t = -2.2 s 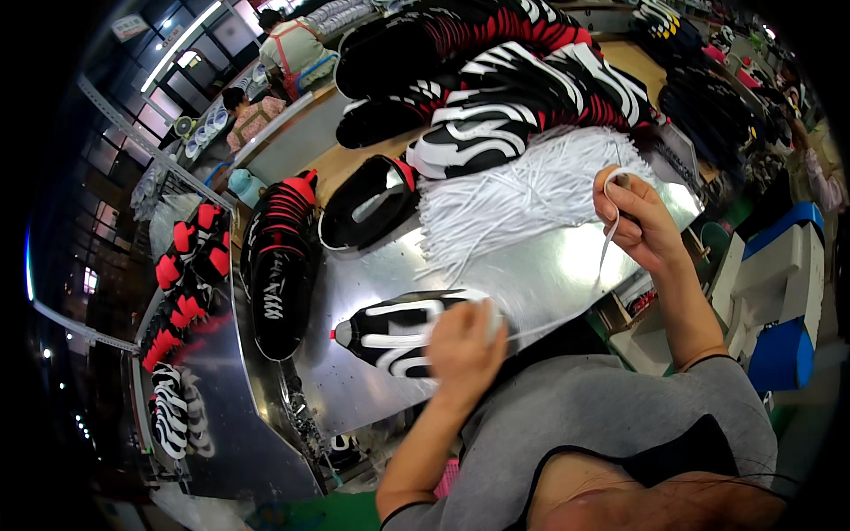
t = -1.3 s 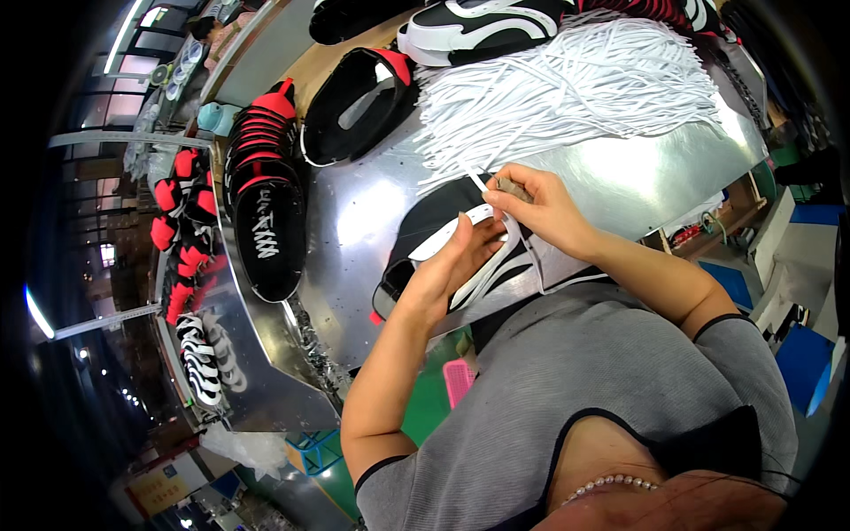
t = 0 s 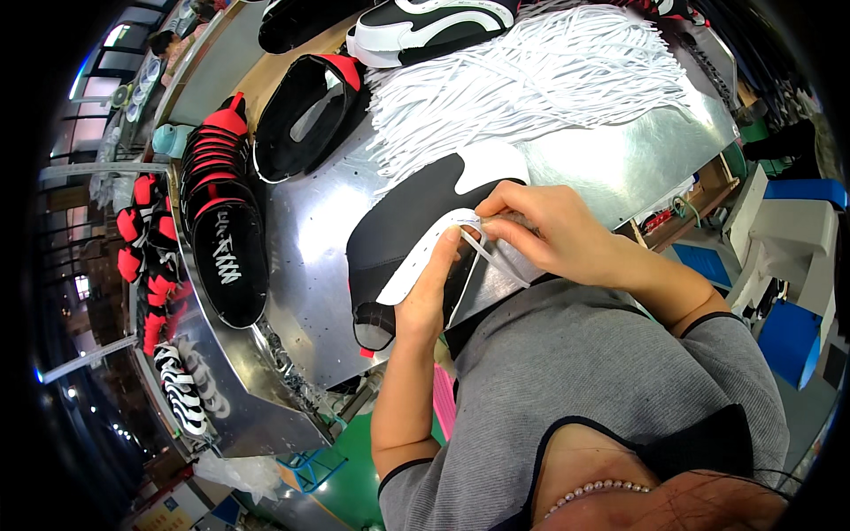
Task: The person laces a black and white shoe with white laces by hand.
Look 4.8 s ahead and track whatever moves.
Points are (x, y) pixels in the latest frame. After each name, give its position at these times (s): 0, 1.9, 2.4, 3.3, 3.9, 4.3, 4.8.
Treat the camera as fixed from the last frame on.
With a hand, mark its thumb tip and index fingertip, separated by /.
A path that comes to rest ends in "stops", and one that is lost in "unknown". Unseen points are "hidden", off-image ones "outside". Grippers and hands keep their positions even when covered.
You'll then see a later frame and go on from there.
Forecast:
black and white shoe upper: (432, 232) (402, 241) (380, 203) (427, 248) (433, 253) (430, 245) (436, 239)
white shoelace: (489, 255) (481, 250) (471, 229) (466, 203) (439, 207) (448, 188) (448, 188)
lacing awl with wrapped handle: (511, 222) (513, 174) (535, 219) (505, 202) (447, 185) (502, 224) (477, 232)
left hand: (452, 230)/(462, 223) (446, 264)/(434, 250) (417, 238)/(403, 227) (444, 264)/(429, 252) (457, 230)/(439, 242) (452, 223)/(433, 247) (460, 243)/(448, 237)
right hand: (492, 228)/(490, 216) (483, 189)/(490, 184) (502, 251)/(498, 242) (481, 226)/(481, 219) (432, 202)/(438, 197) (487, 230)/(490, 221) (480, 235)/(487, 225)

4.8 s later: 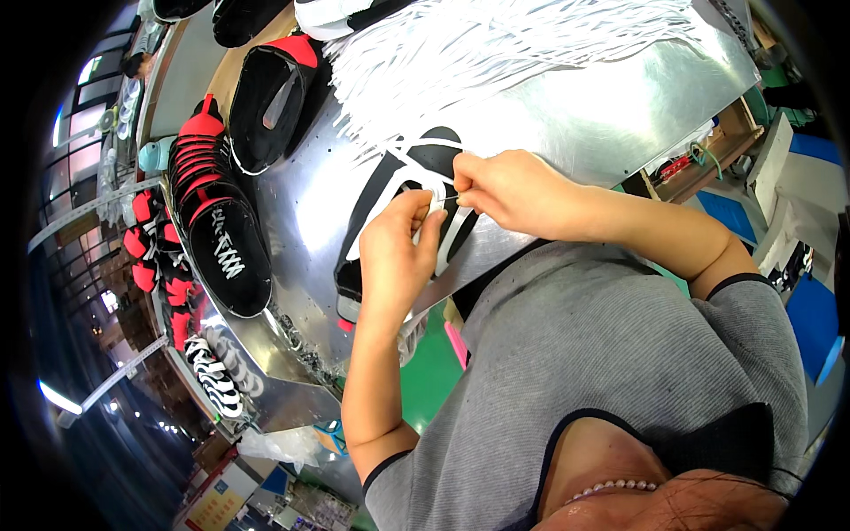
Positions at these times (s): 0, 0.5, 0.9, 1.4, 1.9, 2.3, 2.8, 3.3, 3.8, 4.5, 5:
black and white shoe upper: (409, 212) (392, 235) (391, 254) (386, 243) (408, 233) (425, 214) (396, 182) (402, 195) (406, 190) (407, 194) (410, 196)
white shoelace: (422, 153) (422, 153) (486, 238) (476, 233) (473, 239) (329, 255) (404, 203) (445, 178) (466, 189) (471, 209) (474, 210)
lacing awl with wrapped handle: (460, 196) (554, 100) (493, 145) (494, 136) (502, 141) (532, 102) (542, 90) (456, 129) (452, 145) (447, 166) hidden
left hand: (441, 210)/(428, 205) (431, 258)/(435, 239) (432, 242)/(445, 234) (426, 228)/(427, 223) (411, 228)/(412, 223) (238, 338)/(237, 339) (353, 189)/(347, 188) (386, 181)/(402, 191) (416, 166)/(438, 184) (424, 179)/(427, 176) (432, 190)/(436, 185)
right hand: (463, 200)/(470, 188) (522, 150)/(515, 132) (463, 192)/(457, 136) (467, 173)/(468, 139) (467, 172)/(470, 141) (495, 133)/(491, 111) (500, 115)/(498, 91) (426, 154)/(426, 142) (437, 170)/(431, 135) (439, 183)/(436, 149) (456, 182)/(461, 172)

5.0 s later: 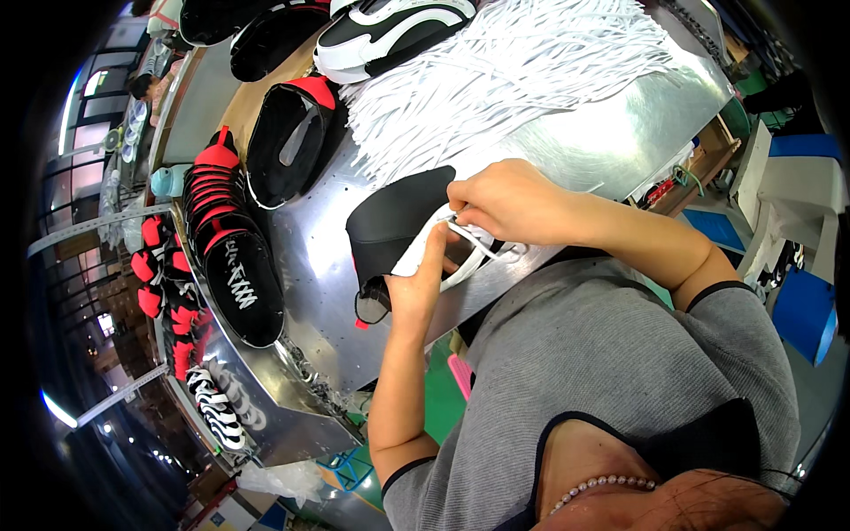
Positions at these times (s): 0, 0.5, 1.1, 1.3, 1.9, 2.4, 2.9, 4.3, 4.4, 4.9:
black and white shoe upper: (425, 232) (427, 239) (436, 251) (434, 249) (439, 238) (428, 240) (434, 250) (427, 251) (426, 251) (432, 237)
white shoelace: (481, 244) (482, 237) (367, 291) (408, 263) (453, 221) (453, 221) (473, 268) stops
lacing awl with wrapped handle: hidden hidden hidden hidden (490, 248) (463, 247) (464, 251) (473, 231) (466, 231) (508, 198)
left hand: (444, 227)/(447, 223) (436, 232)/(450, 239) (277, 393)/(278, 404) (353, 345)/(348, 351) (462, 260)/(438, 255) (465, 263)/(452, 254) (471, 277)/(462, 282) (444, 254)/(420, 242) (446, 254)/(421, 240) (433, 246)/(417, 230)
right hand: (466, 219)/(470, 210) (444, 183)/(447, 176) (441, 184)/(447, 178) (434, 180)/(438, 173) (495, 253)/(494, 240) (467, 255)/(471, 238) (470, 261)/(465, 249) (467, 244)/(468, 228) (465, 244)/(463, 229) (488, 215)/(489, 199)

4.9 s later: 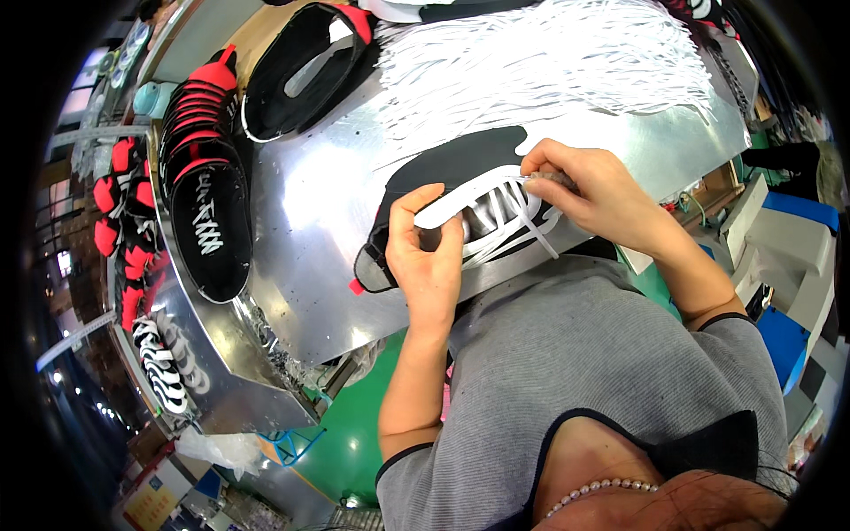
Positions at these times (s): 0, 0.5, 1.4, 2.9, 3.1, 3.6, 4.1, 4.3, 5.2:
black and white shoe upper: (458, 202) (468, 207) (470, 182) (455, 194) (452, 191) (464, 189) (470, 190) (466, 194) (461, 210)
white shoelace: (515, 212) (497, 200) (508, 190) (496, 165) (496, 160) (502, 160) (501, 156) (501, 156) (505, 236)
lacing awl with wrapped handle: (552, 179) (548, 224) (557, 234) (529, 158) (527, 158) (536, 168) (555, 207) (549, 207) (512, 209)
left hand: (455, 212)/(441, 190) (484, 259)/(457, 228) (491, 226)/(486, 206) (499, 217)/(478, 200) (494, 210)/(471, 204) (506, 212)/(482, 205) (503, 212)/(481, 206) (508, 218)/(488, 212) (489, 249)/(496, 240)
right hand: (528, 191)/(530, 175) (532, 225)/(540, 211) (532, 257)/(532, 257) (508, 170)/(508, 159) (507, 170)/(506, 155) (514, 176)/(514, 163) (544, 213)/(549, 206) (541, 213)/(546, 206) (511, 220)/(503, 207)

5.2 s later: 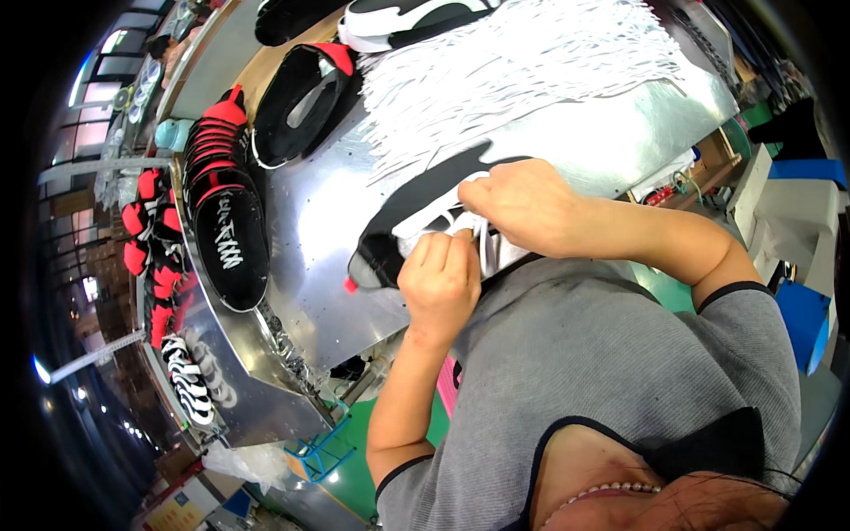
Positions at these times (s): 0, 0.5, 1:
black and white shoe upper: (438, 212) (435, 216) (458, 212)
lacing awl with wrapped handle: (487, 206) (467, 210) hidden

